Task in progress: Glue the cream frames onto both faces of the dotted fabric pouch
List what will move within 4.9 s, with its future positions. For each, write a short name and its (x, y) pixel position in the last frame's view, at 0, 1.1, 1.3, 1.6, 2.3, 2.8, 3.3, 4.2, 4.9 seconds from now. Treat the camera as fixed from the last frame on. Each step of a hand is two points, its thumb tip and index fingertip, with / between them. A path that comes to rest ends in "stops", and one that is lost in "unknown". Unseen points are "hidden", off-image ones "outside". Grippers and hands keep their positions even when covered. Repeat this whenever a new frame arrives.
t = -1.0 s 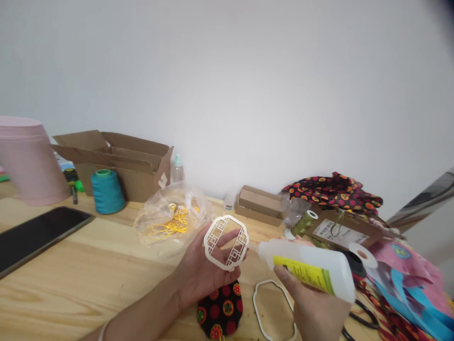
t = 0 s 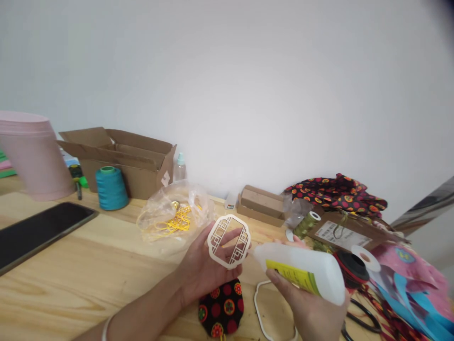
white glue bottle with yellow label: (302, 268) (298, 266) (303, 263) (299, 267) (297, 267) (290, 272) (287, 272) (298, 268) (297, 267)
right hand: (272, 264)/(286, 250) (271, 266)/(291, 238) (274, 263)/(294, 238) (271, 269)/(290, 237) (267, 270)/(281, 247) (261, 273)/(278, 245) (261, 271)/(278, 244) (269, 264)/(285, 241) (269, 267)/(284, 241)

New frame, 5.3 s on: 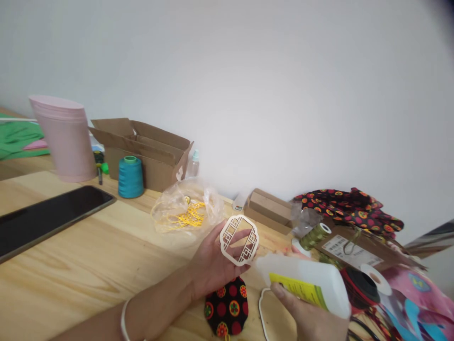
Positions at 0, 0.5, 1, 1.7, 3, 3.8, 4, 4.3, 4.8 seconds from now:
cream lattice frame: (239, 241) (239, 240) (241, 241) (242, 240) (243, 251) (247, 253) stops
white glue bottle with yellow label: (305, 282) (302, 280) (294, 282) (295, 284) (317, 252) (301, 256) (303, 258) (306, 258) (297, 260)
left hand: (231, 221)/(251, 231) (230, 221)/(252, 231) (232, 223)/(252, 231) (232, 221)/(249, 227) (234, 225)/(260, 237) (235, 230)/(255, 238) stops
right hand: (275, 275)/(289, 254) (272, 277)/(285, 253) (266, 279)/(278, 255) (263, 278)/(279, 252) (284, 253)/(299, 224) (266, 249)/(289, 233) (268, 247)/(296, 227) (272, 247)/(298, 228) (263, 256)/(285, 232)

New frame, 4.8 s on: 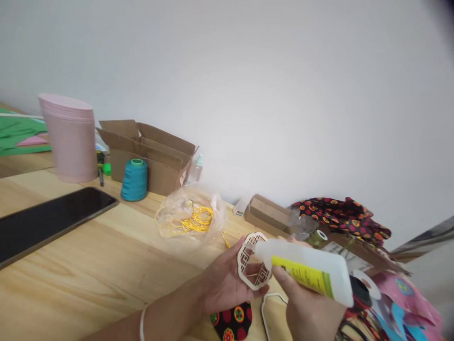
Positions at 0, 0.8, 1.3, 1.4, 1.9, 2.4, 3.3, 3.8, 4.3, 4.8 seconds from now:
cream lattice frame: (255, 261) (254, 261) (251, 256) (252, 260) (252, 255) (250, 252) (250, 251) (248, 246) (244, 242) (243, 244)
white glue bottle with yellow label: (305, 267) (304, 271) (297, 278) (301, 274) (296, 279) (293, 277) (298, 268) (289, 277) (295, 279) (329, 265)
left hand: (245, 237)/(264, 246) (245, 237)/(265, 246) (244, 236)/(263, 247) (245, 236)/(264, 247) (243, 235)/(262, 245) (242, 235)/(260, 243) (239, 230)/(261, 238) (236, 227)/(258, 235) (233, 224)/(254, 230) (233, 223)/(255, 231)
right hand: (274, 262)/(293, 239) (271, 270)/(288, 242) (266, 276)/(282, 248) (267, 275)/(281, 249) (266, 280)/(279, 252) (264, 281)/(275, 254) (275, 273)/(289, 237) (261, 282)/(274, 250) (269, 285)/(278, 257) (337, 255)/(315, 241)

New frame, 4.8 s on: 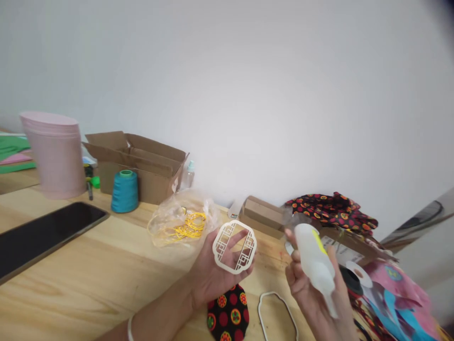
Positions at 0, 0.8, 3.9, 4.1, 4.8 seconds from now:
cream lattice frame: (235, 247) (245, 266) (237, 309) (236, 302) (232, 311)
white glue bottle with yellow label: (315, 260) (332, 249) (283, 261) stops
left hand: (225, 227)/(247, 233) (238, 241)/(257, 246) outside/(226, 285) (217, 329)/(227, 280) (210, 334)/(218, 288)
right hand: (322, 249)/(303, 238) (308, 245)/(327, 225) outside/(258, 296) (255, 336)/(257, 293) (246, 339)/(250, 298)

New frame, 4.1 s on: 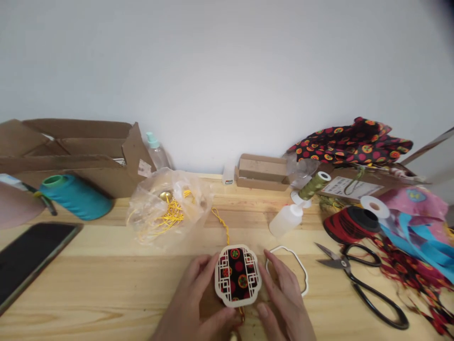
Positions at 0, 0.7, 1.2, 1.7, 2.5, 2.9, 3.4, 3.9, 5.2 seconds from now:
black dotted fabric pouch: (238, 276) (238, 276) (238, 276) (238, 276) (238, 276) (238, 276) (238, 276) (238, 276) (234, 284)
left hand: (223, 302)/(226, 256) (219, 301)/(219, 263) (222, 301)/(220, 263) (221, 299)/(219, 262) (222, 300)/(219, 263) (219, 305)/(218, 265) (217, 304)/(220, 266) (223, 309)/(223, 275) unknown
right hand: (260, 304)/(257, 264) (252, 302)/(253, 265) (251, 301)/(252, 265) (256, 295)/(252, 262) (264, 288)/(258, 260) (257, 291)/(252, 263) (258, 293)/(251, 265) (252, 296)/(249, 265) (250, 263)/(245, 261)

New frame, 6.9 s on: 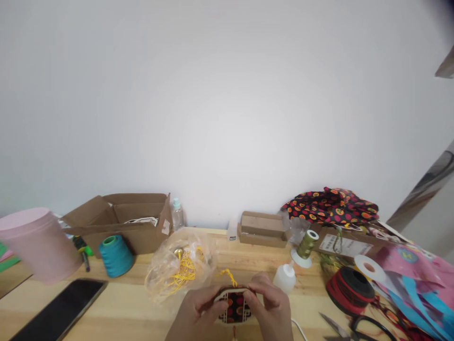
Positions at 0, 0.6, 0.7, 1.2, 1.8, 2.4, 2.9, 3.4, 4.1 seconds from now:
cream lattice frame: (234, 307) (242, 310) (240, 307) (234, 300) (242, 292) (238, 291) (242, 278) (242, 276) (247, 288)
black dotted fabric pouch: (234, 306) (242, 309) (240, 306) (234, 300) (242, 292) (238, 291) (242, 278) (242, 276) (247, 287)
left hand: (230, 303)/(239, 296) (240, 288)/(244, 283) (235, 283)/(239, 275) (225, 280)/(229, 270) (234, 287)/(241, 280) (232, 287)/(238, 283) (235, 284)/(241, 285) (235, 284)/(241, 281) (231, 293)/(240, 292)
right hand: (245, 290)/(241, 294) (250, 290)/(246, 290) (248, 288)/(240, 285) (249, 294)/(246, 308) (256, 284)/(251, 297) (249, 289)/(244, 311) (251, 283)/(251, 307) (251, 282)/(251, 305) (252, 294)/(246, 286)

